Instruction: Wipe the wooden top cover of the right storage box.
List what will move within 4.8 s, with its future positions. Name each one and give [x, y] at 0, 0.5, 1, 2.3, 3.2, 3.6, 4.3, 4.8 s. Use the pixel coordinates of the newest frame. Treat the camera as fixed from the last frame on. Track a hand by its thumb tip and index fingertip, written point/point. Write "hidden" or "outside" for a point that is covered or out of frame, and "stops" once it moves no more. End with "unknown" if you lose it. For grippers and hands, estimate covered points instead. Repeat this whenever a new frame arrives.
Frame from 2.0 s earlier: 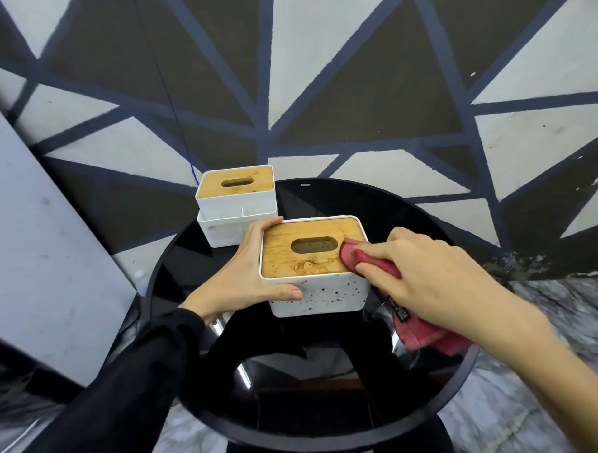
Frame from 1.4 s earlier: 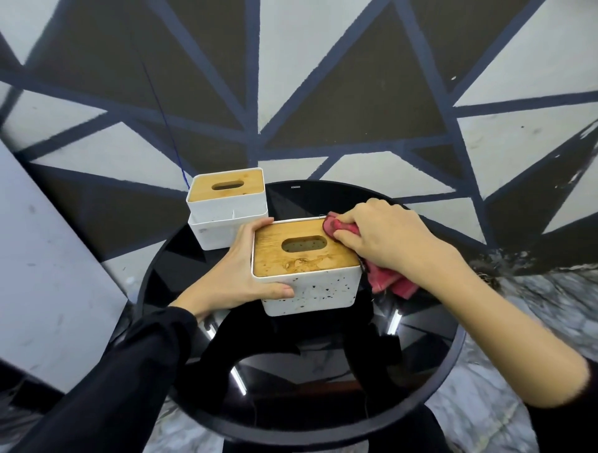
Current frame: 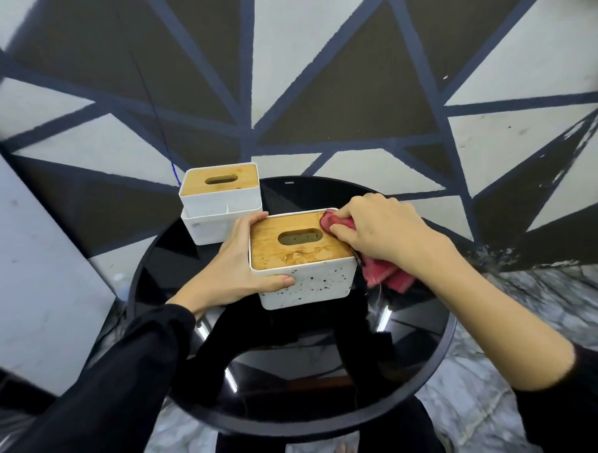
red cleaning cloth: [372, 256] [389, 290] [375, 257] [377, 260] [389, 284] [373, 259] [369, 273] [369, 251]
left hand: [294, 283]/[270, 214] [291, 284]/[272, 214] [292, 283]/[271, 213] [294, 282]/[271, 213] [296, 281]/[271, 213] [298, 280]/[271, 212] [310, 278]/[245, 226] [306, 280]/[277, 209]
right hand: [327, 219]/[339, 220] [337, 247]/[334, 242] [330, 224]/[337, 232] [330, 225]/[332, 223] [338, 240]/[344, 243] [331, 220]/[339, 220] [348, 229]/[344, 211] [330, 217]/[319, 203]

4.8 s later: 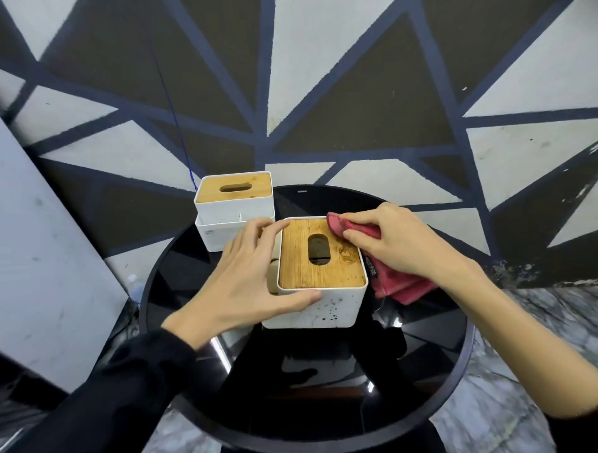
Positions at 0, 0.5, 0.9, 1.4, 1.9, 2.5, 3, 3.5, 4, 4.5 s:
red cleaning cloth: [383, 266] [386, 261] [401, 303] [385, 277] [404, 313] [380, 259] [411, 324] [380, 261] [412, 327] [389, 284]
left hand: [319, 295]/[292, 220] [317, 312]/[292, 214] [320, 300]/[287, 215] stops
right hand: [344, 230]/[333, 215] [343, 225]/[332, 216] [351, 258]/[350, 250] [341, 233]/[350, 241] [353, 262]/[343, 255] [335, 220]/[338, 223] [354, 273]/[348, 260] [336, 222]/[336, 223] [356, 275]/[344, 265] [343, 239]/[338, 234]

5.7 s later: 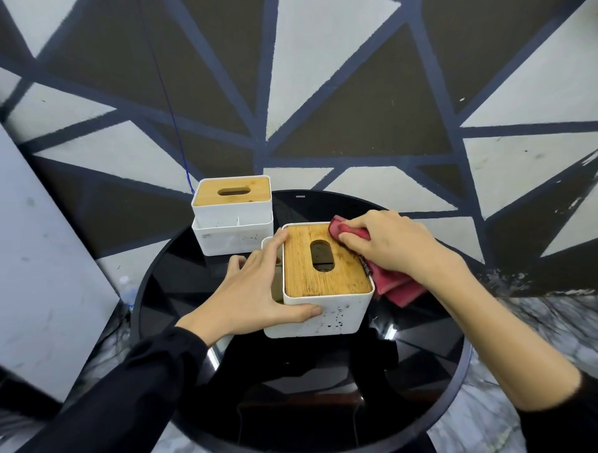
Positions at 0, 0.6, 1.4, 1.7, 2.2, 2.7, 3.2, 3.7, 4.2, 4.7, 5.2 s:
speckled white storage box with wooden lid: [320, 279] [320, 280] [320, 279] [320, 279] [318, 279] [320, 279] [320, 280] [309, 280] [306, 272] [305, 270] [306, 275]
red cleaning cloth: [381, 269] [406, 313] [414, 332] [391, 290] [404, 326] [386, 292] [395, 317] [380, 327] [376, 302] [379, 307] [387, 296]
left hand: [319, 309]/[288, 224] [319, 309]/[288, 224] [321, 309]/[288, 224] [319, 310]/[289, 223] [320, 309]/[288, 224] [323, 311]/[286, 224] [318, 307]/[287, 224] [326, 305]/[272, 227] [286, 255]/[248, 225] [289, 256]/[272, 228] [294, 269]/[263, 248]
right hand: [335, 231]/[340, 237] [348, 270]/[344, 259] [357, 279]/[346, 261] [345, 248]/[341, 238] [355, 274]/[346, 260] [345, 246]/[342, 244] [359, 261]/[351, 264] [366, 280]/[361, 249] [370, 255]/[370, 227] [356, 268]/[371, 232] [363, 258]/[364, 231]

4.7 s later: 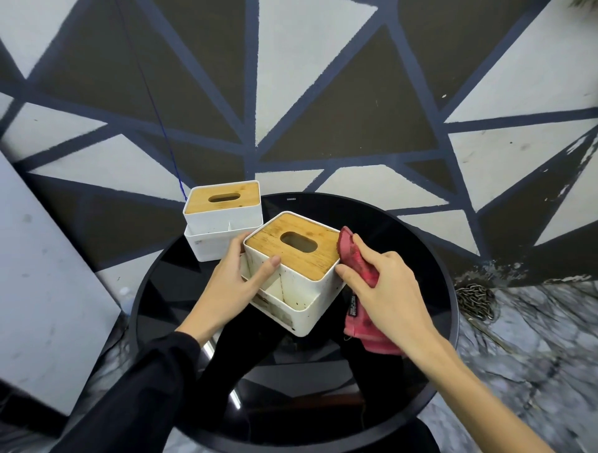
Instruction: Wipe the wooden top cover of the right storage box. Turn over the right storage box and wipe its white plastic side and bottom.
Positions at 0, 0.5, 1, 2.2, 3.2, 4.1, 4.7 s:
red cleaning cloth: [364, 301] [373, 290] [366, 304] [356, 301] [351, 325] [343, 330] [329, 348]
left hand: [277, 257]/[260, 231] [281, 268]/[252, 251] [316, 272]/[308, 233] [325, 261]/[269, 220] [337, 270]/[326, 220] [305, 300]/[342, 234] [310, 298]/[338, 232]
right hand: [340, 265]/[354, 229] [348, 255]/[348, 228] [355, 256]/[340, 259] [362, 256]/[345, 273] [352, 275]/[339, 297] [346, 279]/[335, 304] [336, 295]/[325, 315]

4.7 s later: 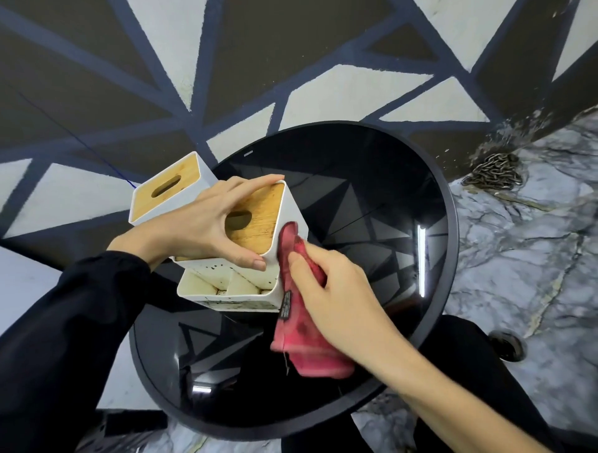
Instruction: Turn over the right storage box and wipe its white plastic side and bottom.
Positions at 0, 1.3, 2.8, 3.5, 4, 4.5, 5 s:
red cleaning cloth: [305, 310] [313, 364] [306, 326] [309, 305] [314, 304] [312, 258] [303, 356]
right hand: [293, 251]/[291, 276] [294, 294]/[303, 331] [291, 262]/[300, 298] [291, 248]/[302, 283] [301, 248]/[309, 281] [305, 213]/[306, 232] [292, 282]/[288, 318]

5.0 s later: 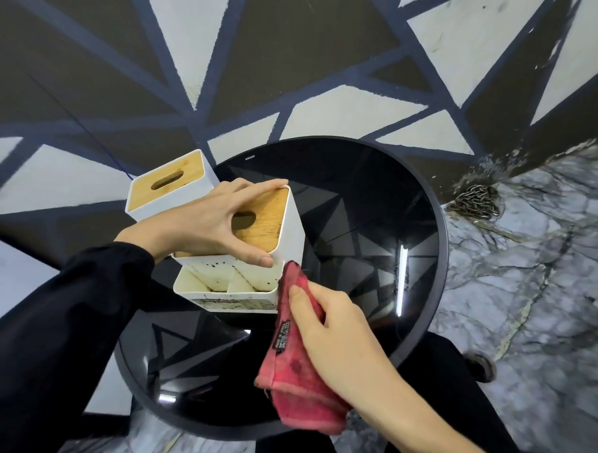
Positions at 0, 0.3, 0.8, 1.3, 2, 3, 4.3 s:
red cleaning cloth: [299, 355] [306, 339] [312, 276] [324, 254] [301, 246] [318, 285] [323, 278]
left hand: [273, 260]/[287, 178] [279, 230]/[263, 173] [269, 191]/[236, 191] [232, 274]/[246, 178] [223, 294]/[247, 184] [229, 291]/[248, 185] [230, 290]/[247, 186]
right hand: [294, 282]/[286, 318] [306, 269]/[294, 303] [307, 223]/[303, 256] [310, 199]/[298, 210] [277, 195]/[289, 221] [268, 251]/[270, 263] [265, 251]/[282, 265]

